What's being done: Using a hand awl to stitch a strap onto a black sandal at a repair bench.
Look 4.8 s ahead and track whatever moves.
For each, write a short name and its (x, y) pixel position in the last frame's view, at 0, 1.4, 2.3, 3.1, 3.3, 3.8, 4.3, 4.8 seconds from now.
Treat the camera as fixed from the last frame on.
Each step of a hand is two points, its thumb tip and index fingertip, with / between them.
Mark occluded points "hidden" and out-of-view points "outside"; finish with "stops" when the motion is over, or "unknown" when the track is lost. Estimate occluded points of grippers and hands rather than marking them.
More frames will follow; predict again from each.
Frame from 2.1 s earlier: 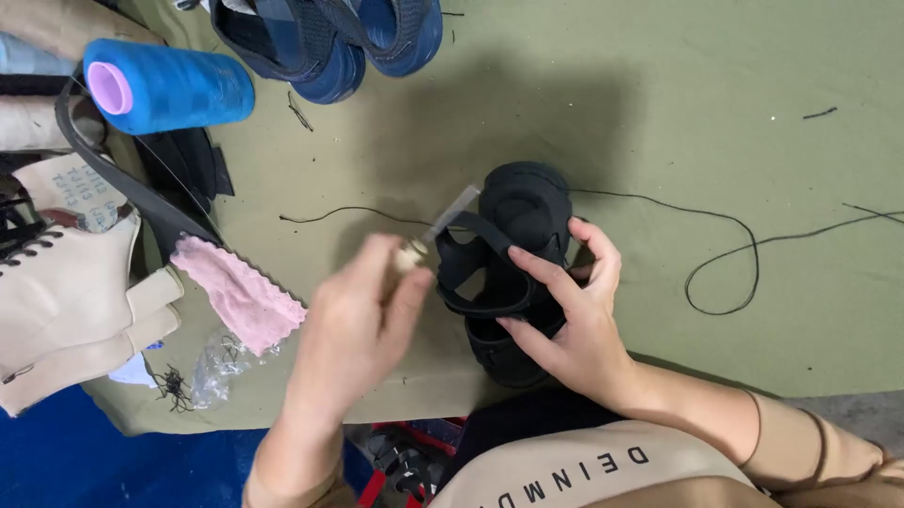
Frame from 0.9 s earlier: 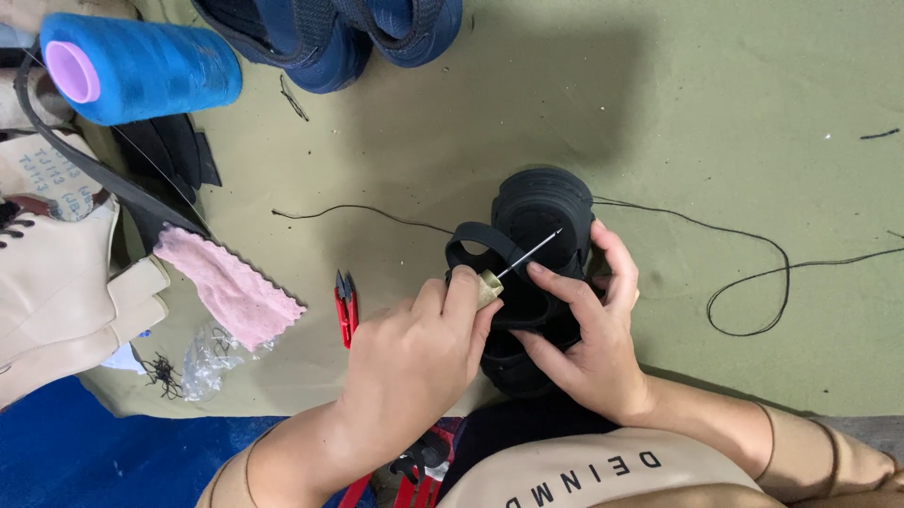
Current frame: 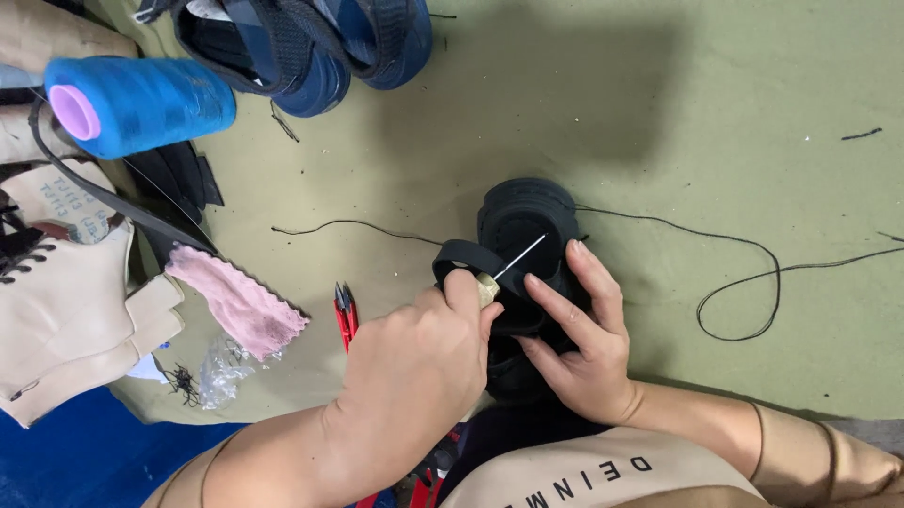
wooden-handled stitching awl: (486, 288) (500, 250) (476, 258) (437, 283) (444, 280) (442, 251) (436, 269) (436, 260)
black sandal: (525, 285) (523, 267) (517, 263) (489, 271) stops
left hand: (490, 304)/(448, 317) (506, 270)/(467, 266) (481, 277)/(447, 273) (441, 303)/(419, 301) (454, 299)/(425, 294) (444, 259)/(414, 279) (436, 288)/(407, 297) (432, 276)/(415, 280)
right hand: (520, 320)/(535, 280) (534, 307)/(529, 275) (535, 300)/(517, 276) (542, 293)/(500, 284) (534, 294)/(500, 286) (528, 296)/(503, 289) (527, 300)/(505, 294) (517, 312)/(499, 302)

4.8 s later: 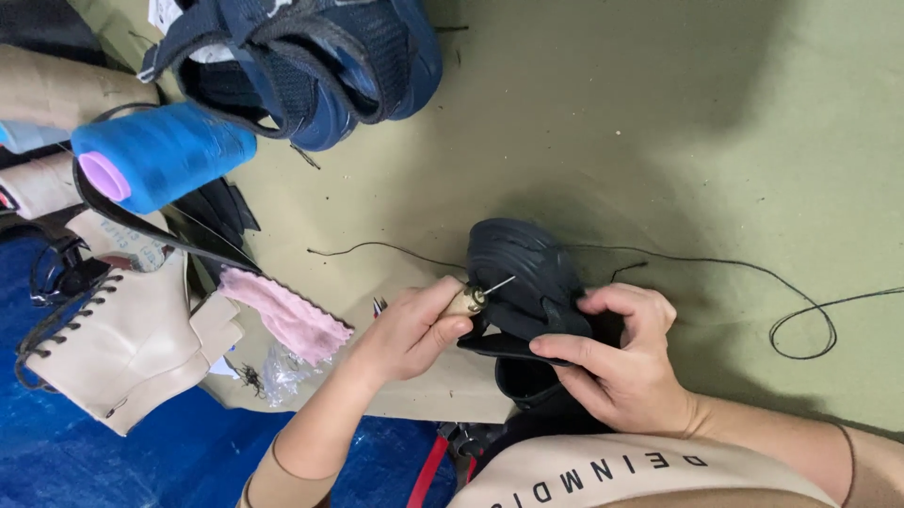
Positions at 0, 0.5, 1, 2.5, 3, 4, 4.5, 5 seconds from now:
wooden-handled stitching awl: (470, 299) (471, 301) (495, 323) (498, 299) (524, 286) (487, 357) (491, 379) (495, 385)
black sandal: (525, 310) (528, 313) (534, 315) (538, 306) (544, 308) (552, 373) (545, 399) (537, 409)
long black thread: (791, 286) (791, 286) (791, 286) (791, 286) (791, 286) (658, 272) (740, 254) (686, 240)
left hand: (466, 322)/(451, 318) (467, 326)/(458, 317) (501, 344)/(493, 293) (502, 321)/(475, 305) (532, 303)/(498, 299) (502, 373)/(470, 360) (510, 397)/(475, 380) (512, 404)/(484, 389)
right hand: (559, 350)/(539, 344) (557, 349)/(543, 349) (573, 351)/(556, 352) (577, 342)/(561, 350) (579, 345)/(563, 347) (669, 366)/(662, 366) (796, 489)/(737, 464) (669, 319)/(675, 312)

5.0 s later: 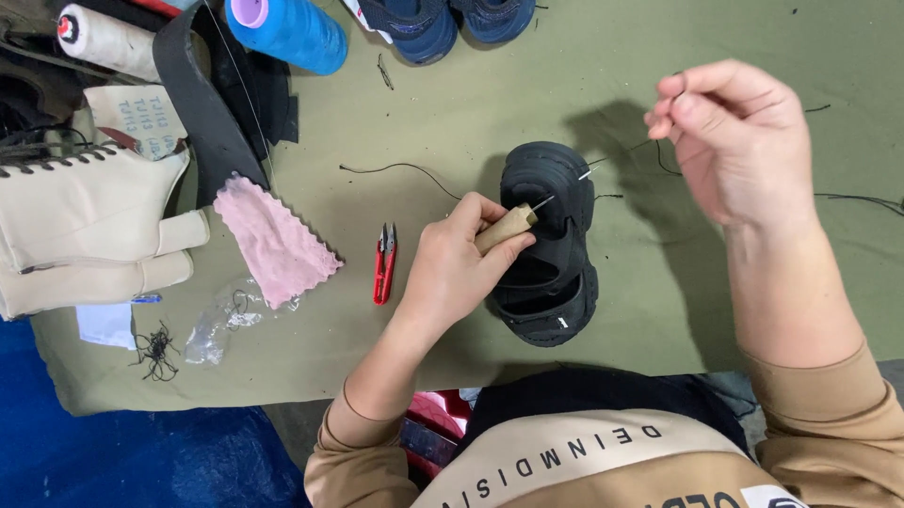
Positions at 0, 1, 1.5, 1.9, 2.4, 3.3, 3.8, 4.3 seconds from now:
wooden-handled stitching awl: (516, 222) (516, 220) (526, 209) (539, 203) (540, 185) (507, 199) (500, 223) (499, 227)
black sandal: (547, 246) (548, 241) (571, 232) (590, 229) (596, 217) (553, 221) (549, 234) (556, 245)
long black thread: (658, 144) (745, 175) (762, 181) (791, 192) (768, 185) (726, 181) (715, 186) (712, 186)
left hand: (526, 240)/(502, 230) (523, 235)/(510, 233) (532, 221)/(520, 219) (544, 215)/(533, 215) (545, 192)/(540, 200) (509, 213)/(501, 209) (509, 246)/(486, 227) (500, 244)/(488, 231)
right hand: (673, 107)/(681, 85) (593, 174)/(610, 154) (613, 160)/(611, 154) (643, 175)/(640, 127) (604, 157)/(600, 130) (528, 172)/(555, 142) (514, 195)/(541, 168) (537, 174)/(540, 176)

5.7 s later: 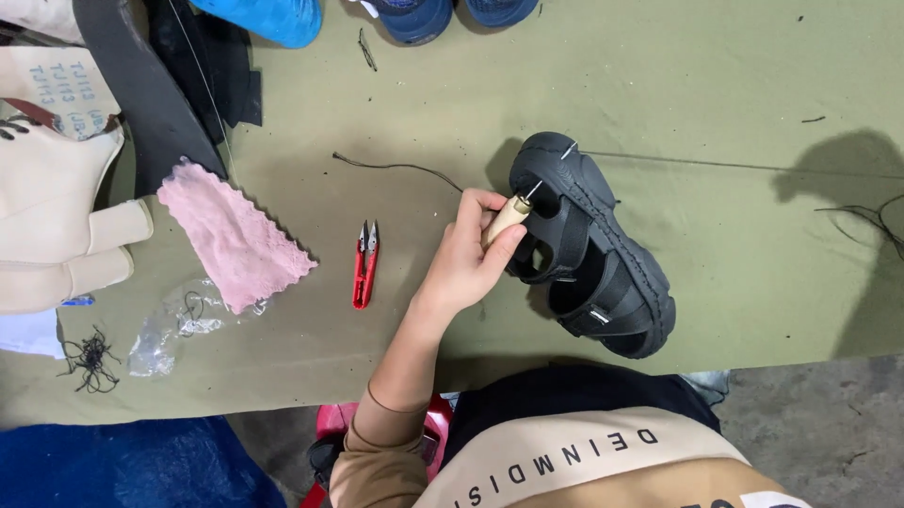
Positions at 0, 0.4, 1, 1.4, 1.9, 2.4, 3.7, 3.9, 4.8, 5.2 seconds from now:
wooden-handled stitching awl: (514, 210) (537, 207) (538, 203) (539, 202) (535, 196) (534, 144) (517, 163) (514, 173) (517, 194) (518, 206)
black sandal: (590, 246) (606, 242) (605, 237) (605, 237) (608, 224) (600, 180) (571, 178) (571, 177) (571, 172) (574, 163)
long black thread: hidden (753, 76) (804, 77) (805, 78) (763, 85) (797, 116) (734, 122) (734, 122) (734, 122) (740, 113)
left hand: (515, 229)/(501, 212) (540, 226)/(523, 209) (540, 222)/(525, 206) (541, 222)/(528, 206) (538, 212)/(524, 201) (539, 164)/(524, 156) (530, 192)/(507, 200) (512, 192)/(498, 209) (507, 211)/(503, 230) (518, 227)/(503, 244)

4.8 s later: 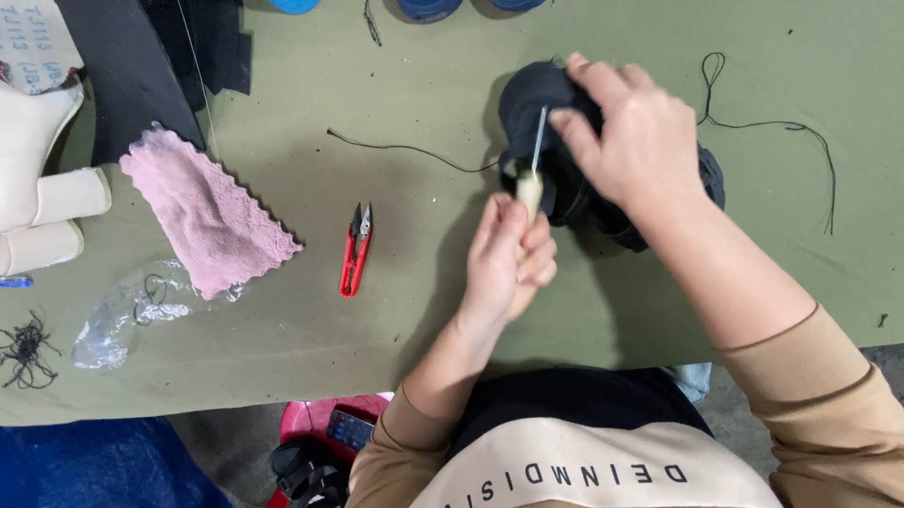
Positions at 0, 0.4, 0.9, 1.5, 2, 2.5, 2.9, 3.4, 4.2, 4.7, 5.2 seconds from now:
wooden-handled stitching awl: (530, 188) (531, 200) (518, 225) (510, 225) (517, 225) (521, 224) (222, 282) (449, 177) (459, 204) (476, 227) (495, 228)
black sandal: (582, 169) (587, 161) (591, 172) (588, 176) (587, 177) (588, 179) (596, 172) (587, 206) (539, 252) (545, 261) (559, 261)
long black thread: (742, 126) (756, 119) (774, 138) (780, 136) (780, 136) (780, 136) (384, 190) (784, 169) (608, 178) (716, 156) (640, 198)
left hand: (519, 205)/(514, 224) (531, 221)/(512, 239) (520, 248)/(496, 263) (514, 247)/(491, 261) (516, 247)/(494, 259) (521, 250)/(499, 259) (200, 316)/(234, 285) (478, 186)/(483, 168) (503, 243)/(477, 220) (526, 261)/(496, 240) (538, 264)/(515, 239)
right hand: (558, 111)/(577, 59) (585, 108)/(600, 63) (584, 143)/(614, 84) (575, 149)/(609, 88) (577, 156)/(605, 88) (576, 158)/(606, 90) (584, 151)/(622, 85) (597, 172)/(632, 101) (587, 218)/(593, 188) (615, 199)/(621, 224) (706, 167)/(707, 204)

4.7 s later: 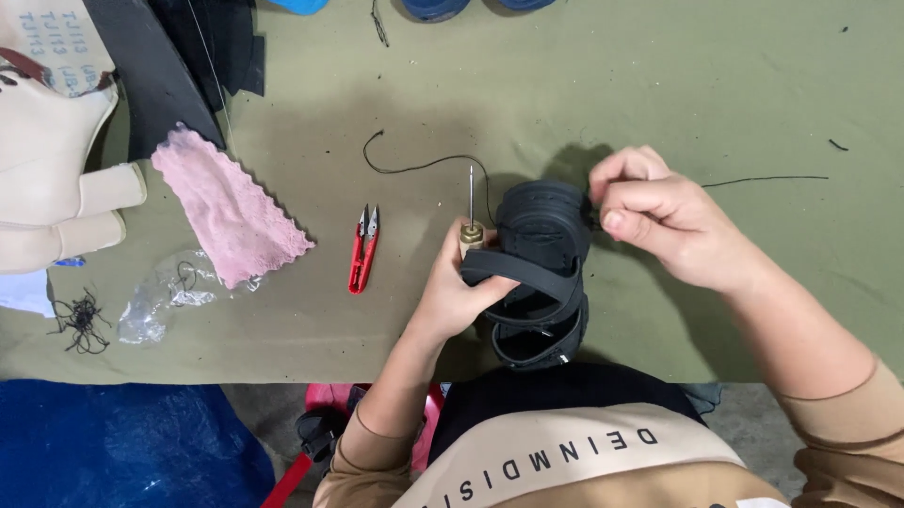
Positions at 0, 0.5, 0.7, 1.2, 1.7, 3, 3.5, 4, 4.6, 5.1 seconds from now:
wooden-handled stitching awl: (472, 236) (492, 237) (491, 239) (477, 237) (479, 232) (481, 236) (471, 241) (460, 243) (453, 198) (422, 181)
black sandal: (540, 274) (554, 274) (553, 274) (541, 275) (538, 269) (540, 272) (528, 272) (534, 271) (554, 266) (558, 259)
long black thread: (720, 182) (642, 217) (645, 210) (635, 197) (707, 208) (619, 166) (666, 156) (717, 144) (770, 179) (776, 175)
left hand: (520, 273)/(491, 250) (532, 276)/(511, 249) (534, 278)/(512, 250) (521, 277)/(496, 254) (521, 267)/(489, 252) (521, 274)/(494, 250) (505, 275)/(487, 242) (506, 277)/(476, 254) (472, 225)/(474, 220) (476, 204)/(464, 182)
right hand: (607, 222)/(616, 244) (708, 193)/(711, 229) (699, 163)/(701, 200) (669, 153)/(666, 172) (746, 190)/(758, 215) (695, 189)/(678, 234) unknown

